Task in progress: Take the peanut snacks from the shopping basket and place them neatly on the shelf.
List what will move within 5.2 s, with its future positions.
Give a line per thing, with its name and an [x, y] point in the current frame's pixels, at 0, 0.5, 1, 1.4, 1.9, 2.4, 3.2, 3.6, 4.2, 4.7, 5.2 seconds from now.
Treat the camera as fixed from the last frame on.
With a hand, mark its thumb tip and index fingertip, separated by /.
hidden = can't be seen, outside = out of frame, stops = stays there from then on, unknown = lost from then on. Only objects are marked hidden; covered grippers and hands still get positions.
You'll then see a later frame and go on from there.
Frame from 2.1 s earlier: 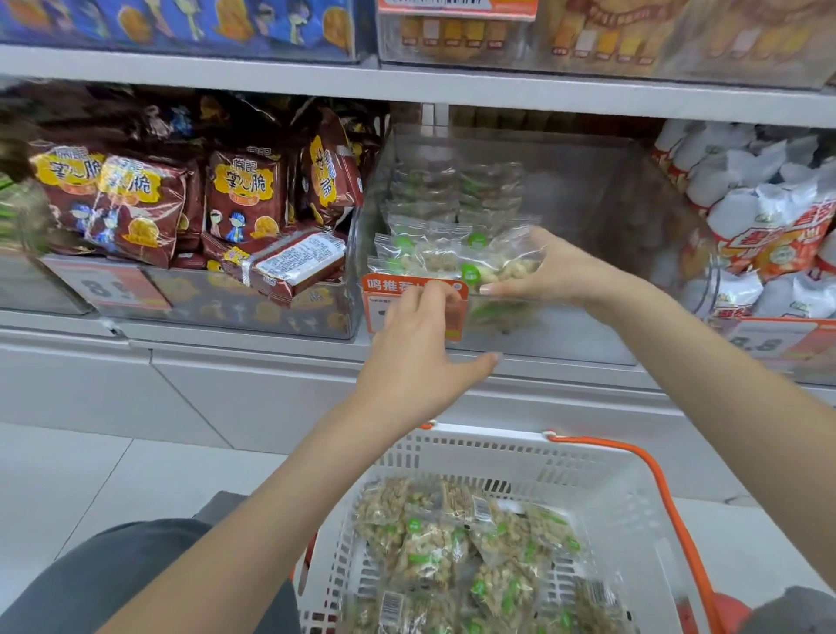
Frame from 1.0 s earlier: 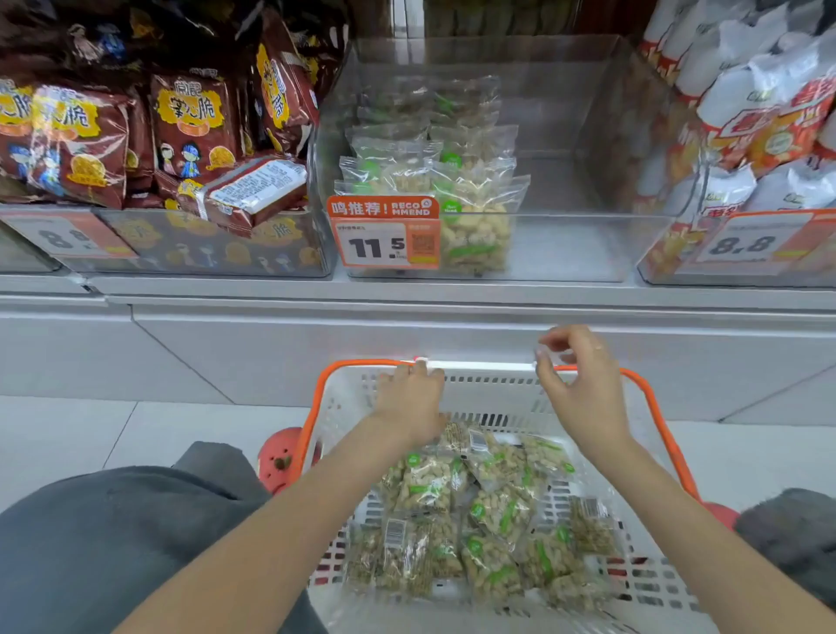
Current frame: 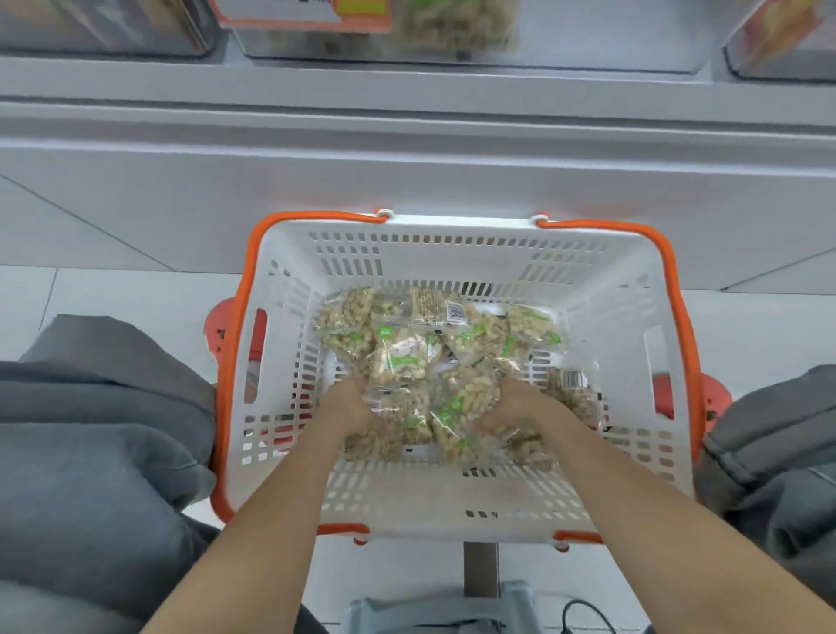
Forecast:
clear peanut packet with green label: [376, 416] [416, 316] [569, 79] [463, 37] [513, 41] [516, 42] outside outside outside outside outside
clear peanut packet with green label: [473, 396] [559, 279] [699, 69] outside [753, 4] [646, 28] outside outside outside outside outside
left hand: [394, 433]/[364, 384] [408, 315]/[431, 284] [510, 124]/outside [520, 94]/[530, 47] [502, 196]/[546, 33] outside/[615, 26] outside [426, 11]/outside [414, 14]/outside [426, 16]/outside [404, 7]/outside
right hand: [469, 427]/[492, 391] [533, 258]/[531, 272] [675, 17]/[575, 81] outside/[515, 38] outside/[618, 45] outside unknown

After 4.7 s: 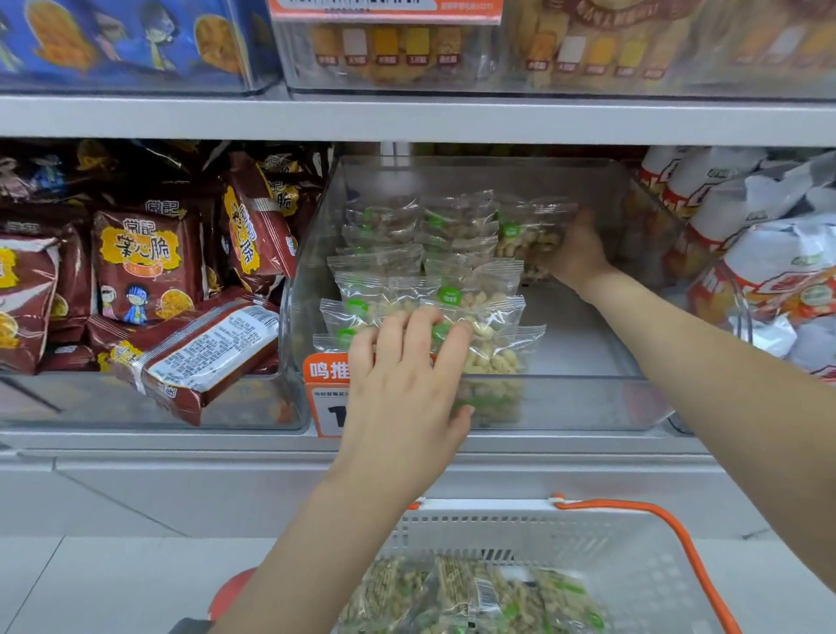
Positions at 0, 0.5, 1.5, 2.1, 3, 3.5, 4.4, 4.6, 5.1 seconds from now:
clear peanut packet with green label: [530, 235] [541, 242] [522, 231] [533, 230] [524, 235] [552, 266] hidden hidden hidden
left hand: [459, 413]/[447, 337] [445, 411]/[449, 323] [422, 428]/[432, 355] [430, 433]/[438, 351] [425, 421]/[438, 347] [442, 427]/[452, 367] outside outside outside
right hand: [521, 254]/[560, 217] [542, 267]/[573, 235] [517, 290]/[544, 273] [566, 239]/[572, 202] [527, 260]/[559, 211] [606, 349]/[647, 309] outside outside outside

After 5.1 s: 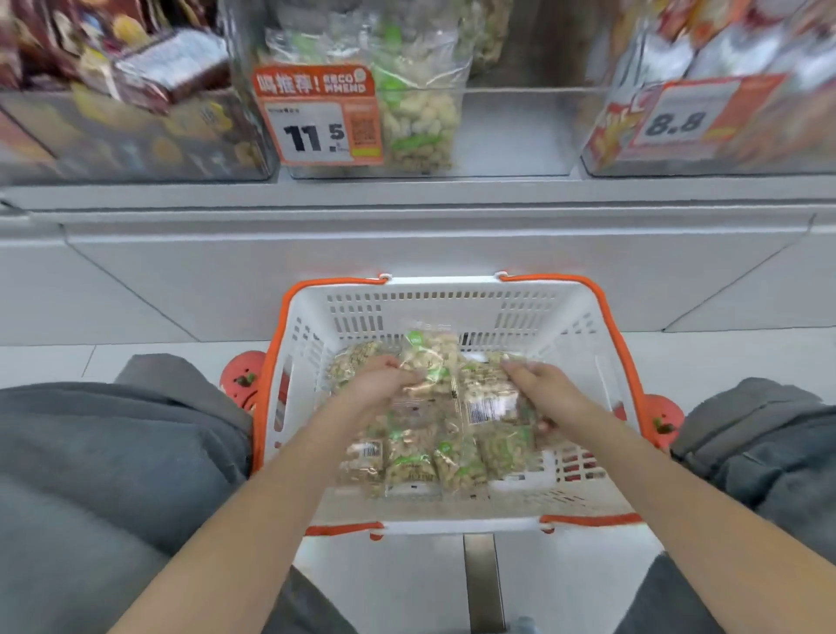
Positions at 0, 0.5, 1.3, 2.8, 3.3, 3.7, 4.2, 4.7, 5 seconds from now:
clear peanut packet with green label: [428, 359] [420, 183] [433, 194] [465, 225] [456, 243] [431, 188] outside [497, 12] [491, 29]
clear peanut packet with green label: [490, 391] [518, 80] [462, 191] [506, 235] [499, 266] [489, 206] outside [498, 19] [491, 39]
left hand: [429, 375]/[412, 367] [411, 162]/[426, 144] [464, 216]/[450, 159] [501, 286]/[486, 197] [543, 267]/[490, 216] [509, 240]/[472, 180] [515, 172]/[455, 67] [436, 160]/[424, 81] [439, 174]/[436, 97]
right hand: [501, 355]/[503, 372] [534, 105]/[531, 33] [483, 172]/[486, 169] [507, 137]/[503, 153] [475, 181]/[495, 179] [496, 187]/[510, 66] [536, 9]/outside [464, 23]/outside [452, 47]/outside

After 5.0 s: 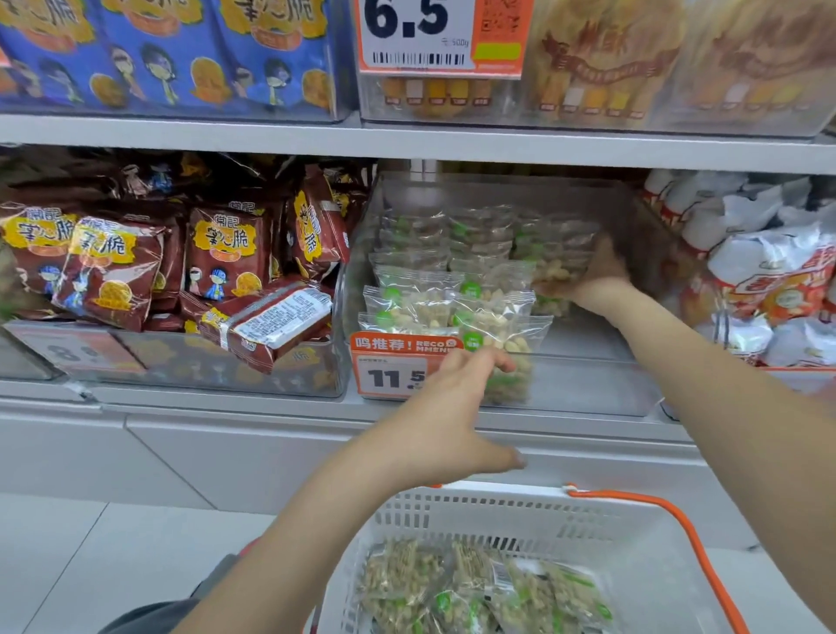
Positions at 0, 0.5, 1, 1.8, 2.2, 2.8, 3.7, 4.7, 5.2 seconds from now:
clear peanut packet with green label: [401, 570] [401, 570] [401, 570] [415, 570] [414, 568] [479, 523] [565, 434] [588, 418] [617, 476]
clear peanut packet with green label: [481, 569] [481, 569] [481, 569] [481, 569] [470, 561] [569, 521] [699, 466] [627, 418] [640, 474]
left hand: [530, 452]/[523, 366] [530, 457]/[525, 378] [512, 450]/[506, 378] [403, 622]/[386, 554] [389, 589]/[397, 535] [483, 544]/[467, 488] [567, 431]/[564, 427] [642, 462]/[586, 401] [643, 546]/[589, 404]
right hand: [520, 284]/[587, 237] [539, 293]/[564, 261] [537, 281]/[583, 253] [516, 622]/[512, 566] [480, 585]/[467, 537] [560, 529]/[569, 493] [715, 469]/[707, 434] [644, 445]/[634, 449] [639, 543]/[625, 425]

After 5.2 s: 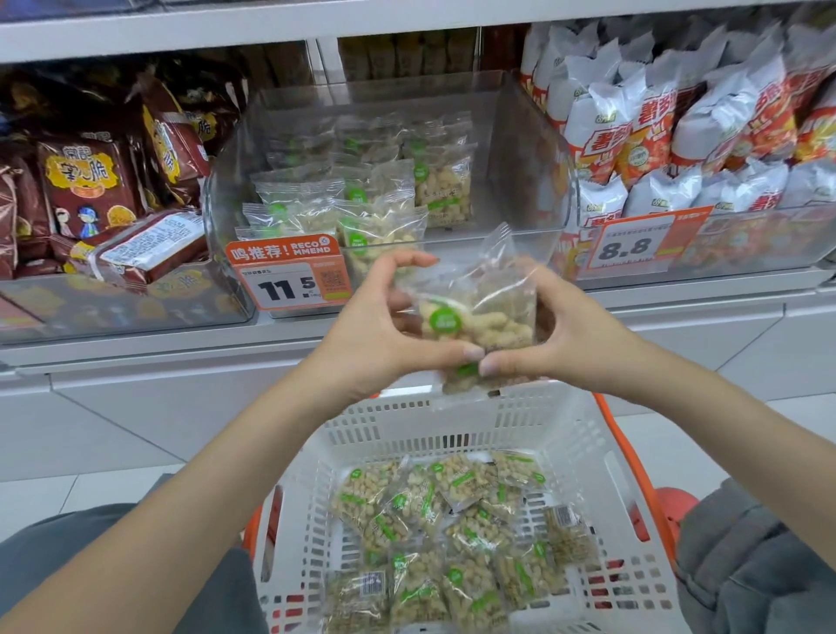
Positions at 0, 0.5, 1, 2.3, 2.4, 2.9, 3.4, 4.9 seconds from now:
clear peanut packet with green label: [470, 327] [469, 318] [476, 332] [451, 202] [451, 200] [455, 204] [457, 201] hidden
clear peanut packet with green label: [478, 316] [477, 315] [482, 335] [457, 214] [456, 212] [459, 214] [461, 211] [451, 212]
left hand: [484, 375]/[446, 271] [493, 390]/[454, 302] [494, 379]/[454, 293] [397, 310]/[387, 245] [395, 310]/[387, 245] [391, 310]/[387, 250] [388, 311]/[386, 253] [421, 496]/[391, 478]
right hand: [476, 370]/[473, 282] [458, 359]/[464, 314] [457, 338]/[453, 305] [424, 198]/[451, 171] [420, 211]/[451, 174] [461, 234]/[484, 176] [469, 229]/[477, 172] [452, 486]/[486, 470]

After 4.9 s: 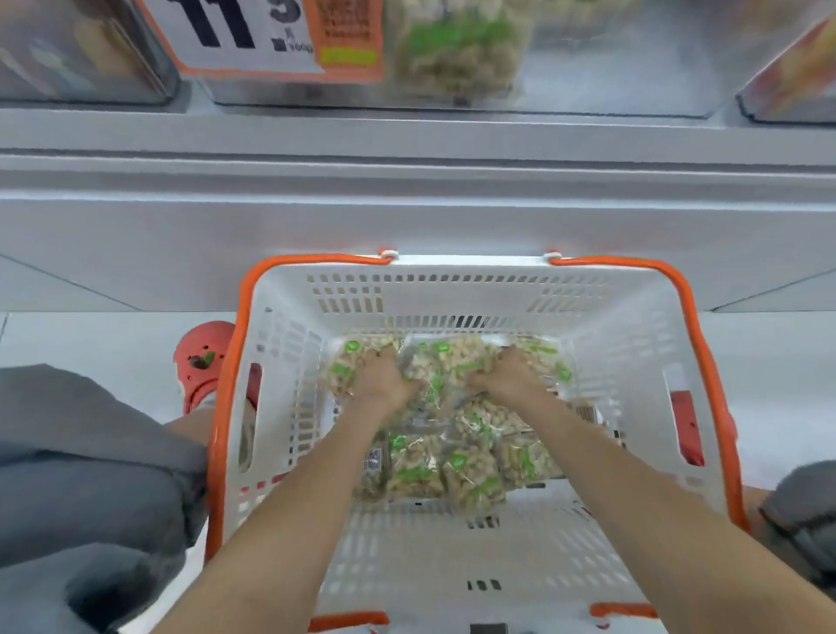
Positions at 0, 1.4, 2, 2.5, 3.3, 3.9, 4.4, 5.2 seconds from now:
clear peanut packet with green label: [421, 376] [470, 118] [766, 23] [701, 218] hidden outside outside outside
clear peanut packet with green label: [466, 361] [709, 196] [729, 197] [745, 232] hidden outside outside outside
left hand: [427, 380]/[392, 355] outside unknown
right hand: [464, 374]/[503, 357] [655, 310]/[648, 206] [662, 309]/[655, 165] [763, 356]/[738, 85] unknown

